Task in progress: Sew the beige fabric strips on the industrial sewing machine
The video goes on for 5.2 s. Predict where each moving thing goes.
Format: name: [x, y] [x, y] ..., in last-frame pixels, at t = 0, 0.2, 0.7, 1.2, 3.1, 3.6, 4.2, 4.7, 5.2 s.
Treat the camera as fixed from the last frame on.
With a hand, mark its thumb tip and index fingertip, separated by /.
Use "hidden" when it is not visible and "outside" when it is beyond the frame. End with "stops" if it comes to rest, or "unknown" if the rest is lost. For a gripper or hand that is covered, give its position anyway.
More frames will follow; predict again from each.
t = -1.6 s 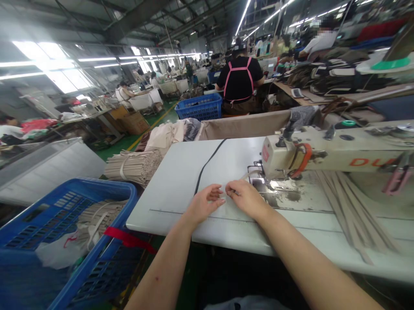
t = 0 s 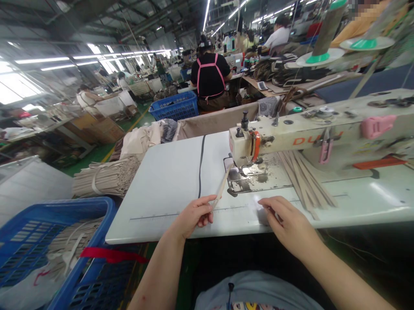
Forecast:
left hand: [213, 207]/[218, 198] [213, 208]/[217, 196] [222, 209]/[222, 207] [222, 212]/[221, 197] unknown
right hand: [268, 207]/[259, 203] [276, 206]/[267, 202] [293, 206]/[285, 201] [297, 208]/[289, 202] unknown

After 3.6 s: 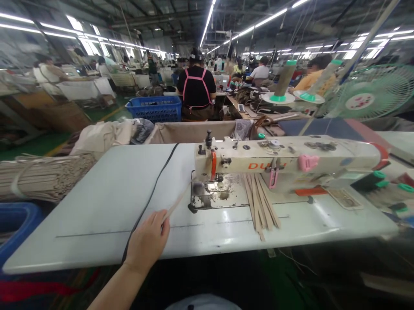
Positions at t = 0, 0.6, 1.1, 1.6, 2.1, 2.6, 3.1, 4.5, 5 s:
black-handled screwdriver: hidden [211, 249] [215, 240] [213, 247] [213, 248] [213, 246] [211, 243] outside [387, 211]

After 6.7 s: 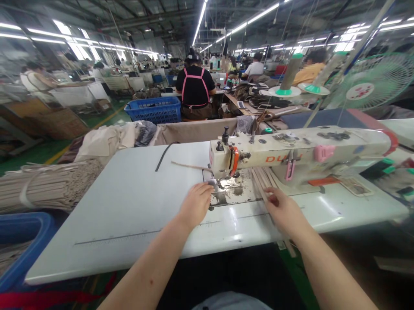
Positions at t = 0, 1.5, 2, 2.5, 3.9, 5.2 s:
beige fabric strip: [188, 166] hidden [206, 153] [206, 152] [200, 150] [180, 190]
beige fabric strip: [270, 208] [241, 238] [235, 233] [234, 231] [229, 214] [197, 197]
right hand: [269, 201]/[263, 192] [232, 215]/[224, 209] [226, 206]/[219, 196] [226, 206]/[219, 196] [224, 206]/[219, 196] [219, 200]/[219, 188]

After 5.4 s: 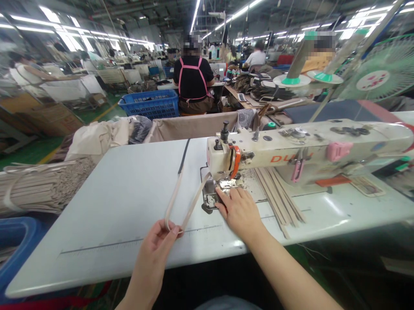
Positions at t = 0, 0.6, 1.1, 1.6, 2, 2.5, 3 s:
beige fabric strip: [173, 198] [175, 204] [181, 205] [193, 212] [197, 212] [197, 209] [199, 201]
beige fabric strip: [193, 204] [194, 210] [198, 206] [205, 205] stops
left hand: [177, 226]/[175, 228] [179, 238]/[176, 242] [189, 240]/[187, 237] [202, 252]/[201, 250] [205, 252]/[206, 251] [209, 247]/[210, 243] [212, 238]/[202, 204]
right hand: [217, 203]/[218, 188] [218, 203]/[221, 193] [222, 202]/[223, 199] [203, 232]/[203, 218] [205, 235]/[202, 217] stops

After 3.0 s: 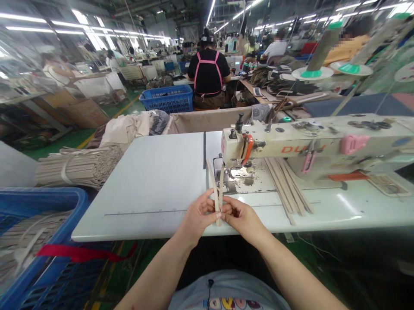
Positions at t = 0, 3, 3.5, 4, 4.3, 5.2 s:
black-handled screwdriver: hidden hidden [255, 227] [253, 220] [253, 216] [250, 215]
beige fabric strip: [213, 184] [198, 182] stops
beige fabric strip: [221, 187] [212, 189] stops
left hand: [224, 213]/[216, 188] [201, 208]/[196, 199] stops

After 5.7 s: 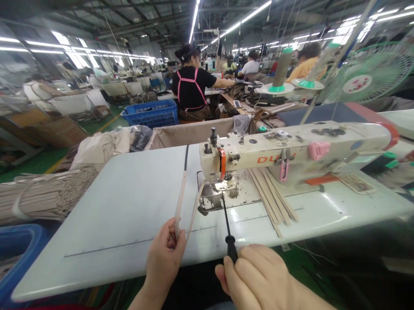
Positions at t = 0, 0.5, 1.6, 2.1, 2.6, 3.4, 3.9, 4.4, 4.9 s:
black-handled screwdriver: [230, 239] [236, 248] outside outside hidden hidden hidden hidden hidden
beige fabric strip: [180, 201] [180, 201] hidden hidden [181, 202] [184, 195] [184, 188] stops
beige fabric strip: [195, 208] [195, 208] hidden hidden [193, 213] [197, 206] [200, 190] [202, 184] [201, 186]
beige fabric strip: hidden hidden hidden hidden hidden [268, 201] [270, 221] [232, 238] [229, 242]
right hand: [222, 263]/[226, 268] [228, 266]/[231, 270] outside outside [378, 181]/[378, 186] [263, 185]/[264, 185] [261, 204]/[256, 189] [229, 229]/[223, 216] [229, 223]/[216, 214]

